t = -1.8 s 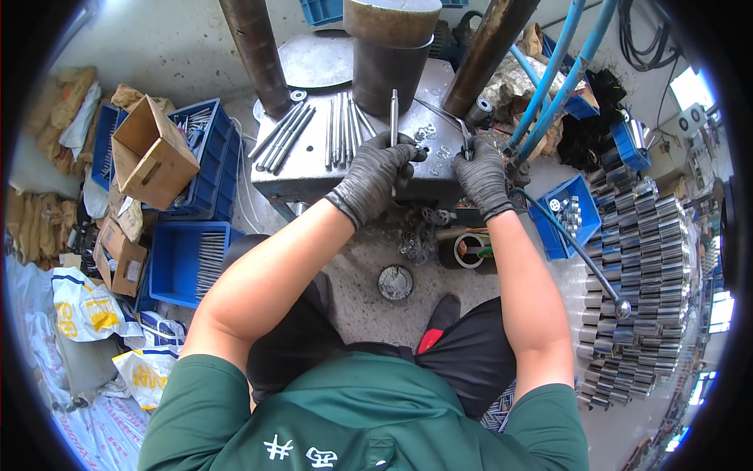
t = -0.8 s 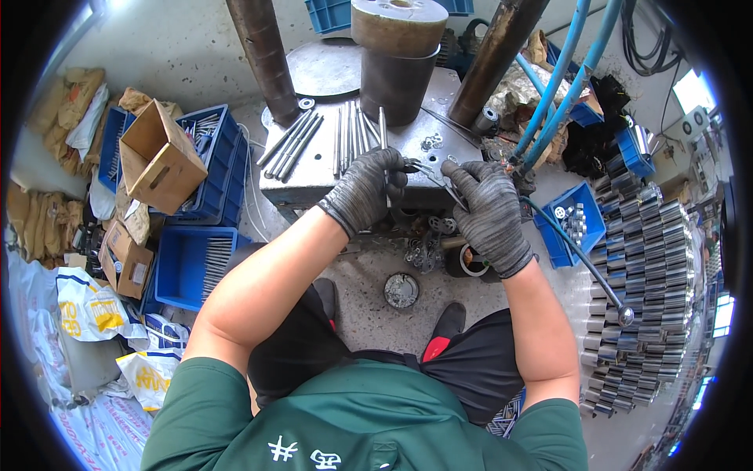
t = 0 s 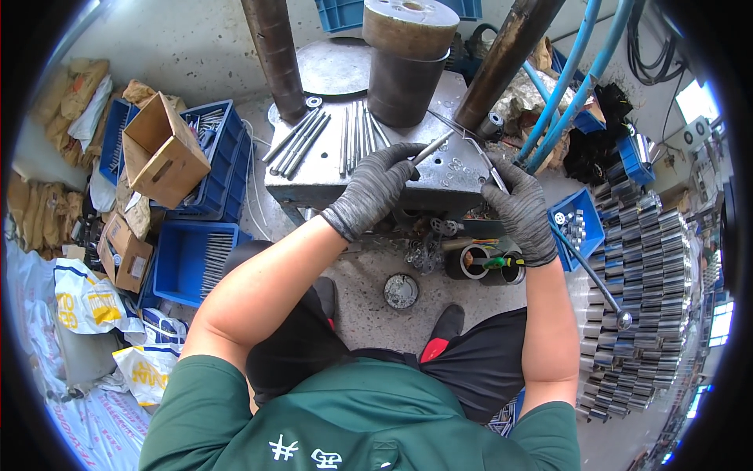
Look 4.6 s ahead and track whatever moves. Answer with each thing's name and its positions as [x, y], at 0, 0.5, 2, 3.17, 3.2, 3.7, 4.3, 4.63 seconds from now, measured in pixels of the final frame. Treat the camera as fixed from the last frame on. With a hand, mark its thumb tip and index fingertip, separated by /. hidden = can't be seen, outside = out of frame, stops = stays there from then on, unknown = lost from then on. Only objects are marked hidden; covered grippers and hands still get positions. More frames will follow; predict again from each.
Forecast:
metal circlip pliers: [492, 171] [466, 200] [485, 189] [514, 272] [513, 274] [506, 288] [498, 293] [499, 291]
steel rod: [420, 158] [426, 185] [342, 133] [336, 149] stops
left hand: [413, 165]/[418, 151] [418, 187]/[428, 174] [339, 151]/[347, 128] [350, 290]/[350, 282] [351, 288]/[350, 280] [355, 274]/[352, 252] [348, 264]/[342, 238] [363, 265]/[356, 246]
right hand: [485, 190]/[485, 160] [474, 223]/[462, 190] [475, 212]/[464, 191] [515, 290]/[512, 260] [514, 292]/[510, 262] [510, 306]/[503, 278] [503, 310]/[495, 282] [503, 309]/[495, 280]

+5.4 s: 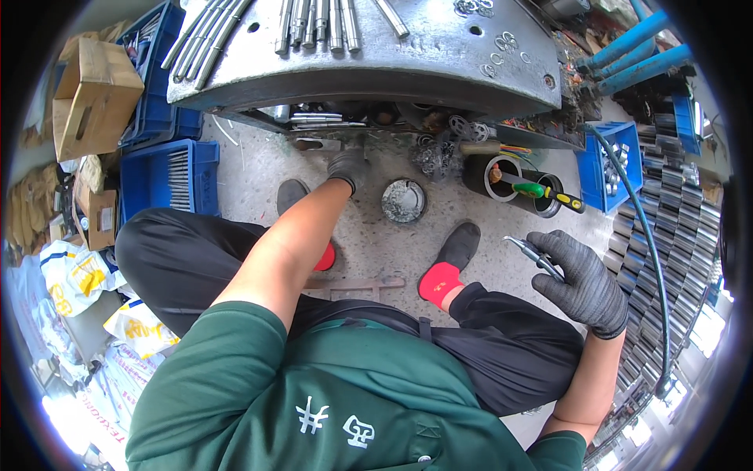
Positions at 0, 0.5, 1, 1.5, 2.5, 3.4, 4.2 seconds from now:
metal circlip pliers: [535, 257] [536, 260] [530, 254] [527, 249] [527, 237] [380, 11] [235, 149]
left hand: [365, 163]/[360, 135] [365, 168]/[370, 158] [373, 167]/[378, 162] [373, 165]/[377, 159] [374, 173]/[374, 160] [225, 123]/[232, 115] [165, 108]/[176, 97]
right hand: [538, 284]/[534, 238] [541, 284]/[534, 240] [536, 280]/[533, 239] [534, 276]/[530, 235] [529, 260]/[526, 228] [382, 83]/outside [290, 178]/[226, 115]

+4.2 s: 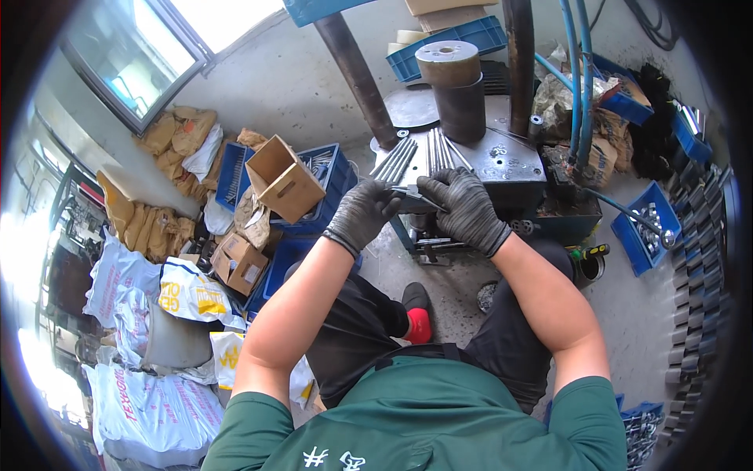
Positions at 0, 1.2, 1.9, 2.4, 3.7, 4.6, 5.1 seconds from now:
metal circlip pliers: [419, 195] [472, 185] [524, 127] [525, 135] [530, 165] [494, 183] [506, 165]
steel rod: [429, 153] [429, 153] [429, 153] [429, 153] [473, 162] [482, 163] [454, 147]
left hand: [381, 186]/[385, 184] [436, 157]/[432, 158] [429, 162]/[420, 154] [422, 163]/[419, 153] [463, 166]/[467, 155] [457, 169]/[475, 159] [441, 145]/[460, 139]
right hand: [434, 213]/[420, 181] [488, 203]/[477, 175] [523, 151]/[520, 123] [527, 158]/[520, 131] [534, 178]/[522, 156] [503, 198]/[488, 177] [508, 184]/[503, 180]

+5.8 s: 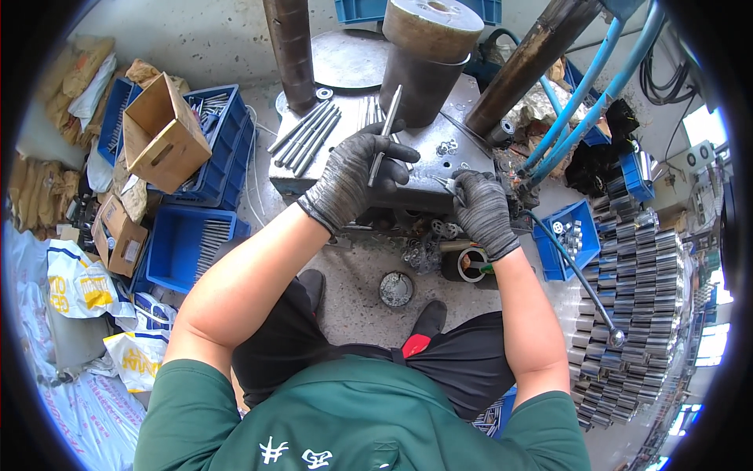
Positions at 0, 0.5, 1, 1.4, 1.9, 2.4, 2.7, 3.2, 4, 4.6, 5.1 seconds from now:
metal circlip pliers: [448, 185] [482, 187] [488, 180] [476, 186] [450, 182] [442, 185] [452, 184] [481, 184] [455, 212] [455, 207] [467, 183]
steel rod: [385, 135] [384, 132] [435, 166] [436, 168] [383, 133] [381, 140] [397, 137] [416, 159] [419, 193] [413, 187] [375, 141]
left hand: [386, 137]/[402, 130] [394, 142]/[401, 128] [443, 189]/[444, 172] [444, 191]/[444, 174] [408, 146]/[401, 149] [404, 155]/[398, 156] [410, 153]/[409, 153] [405, 168]/[414, 152] [418, 187]/[420, 191] [414, 172]/[428, 185] [382, 155]/[381, 148]
right hand: [461, 193]/[461, 180] [471, 190]/[476, 180] [460, 186]/[462, 175] [449, 187]/[451, 179] [463, 209]/[461, 163] [463, 205]/[449, 167] [466, 198]/[459, 167] [481, 200]/[481, 168] [466, 231]/[448, 199] [459, 228]/[448, 194] [467, 212]/[455, 189]

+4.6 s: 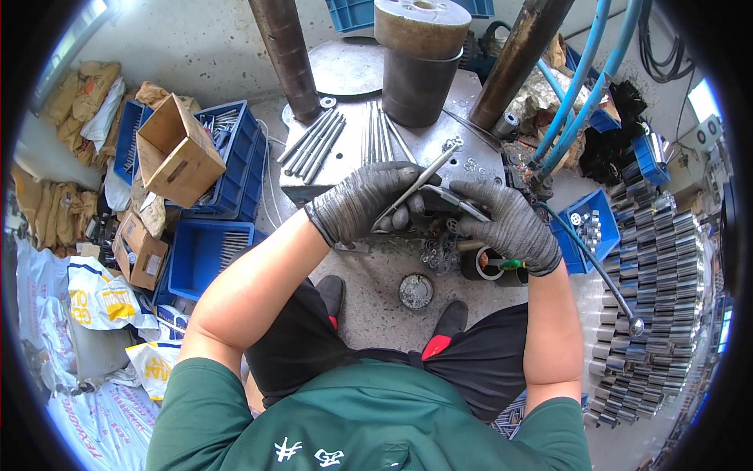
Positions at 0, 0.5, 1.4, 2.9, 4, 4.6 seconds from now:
metal circlip pliers: [460, 203] [470, 177] [523, 157] [521, 193] [498, 237] [501, 235]
steel rod: [415, 186] [377, 145] hidden hidden hidden hidden
bunch of steel rods: [312, 145] [312, 145] [326, 146] [290, 117] [222, 253] [235, 270]
left hand: [415, 171]/[432, 183] [386, 157]/[385, 151] [320, 163]/[325, 127] [300, 109]/[303, 113] [229, 255]/[224, 251] [245, 272]/[247, 271]
right hand: [466, 224]/[452, 190] [472, 206]/[459, 185] [519, 185]/[506, 161] [518, 211]/[512, 199] [505, 256]/[493, 240] [506, 254]/[499, 244]

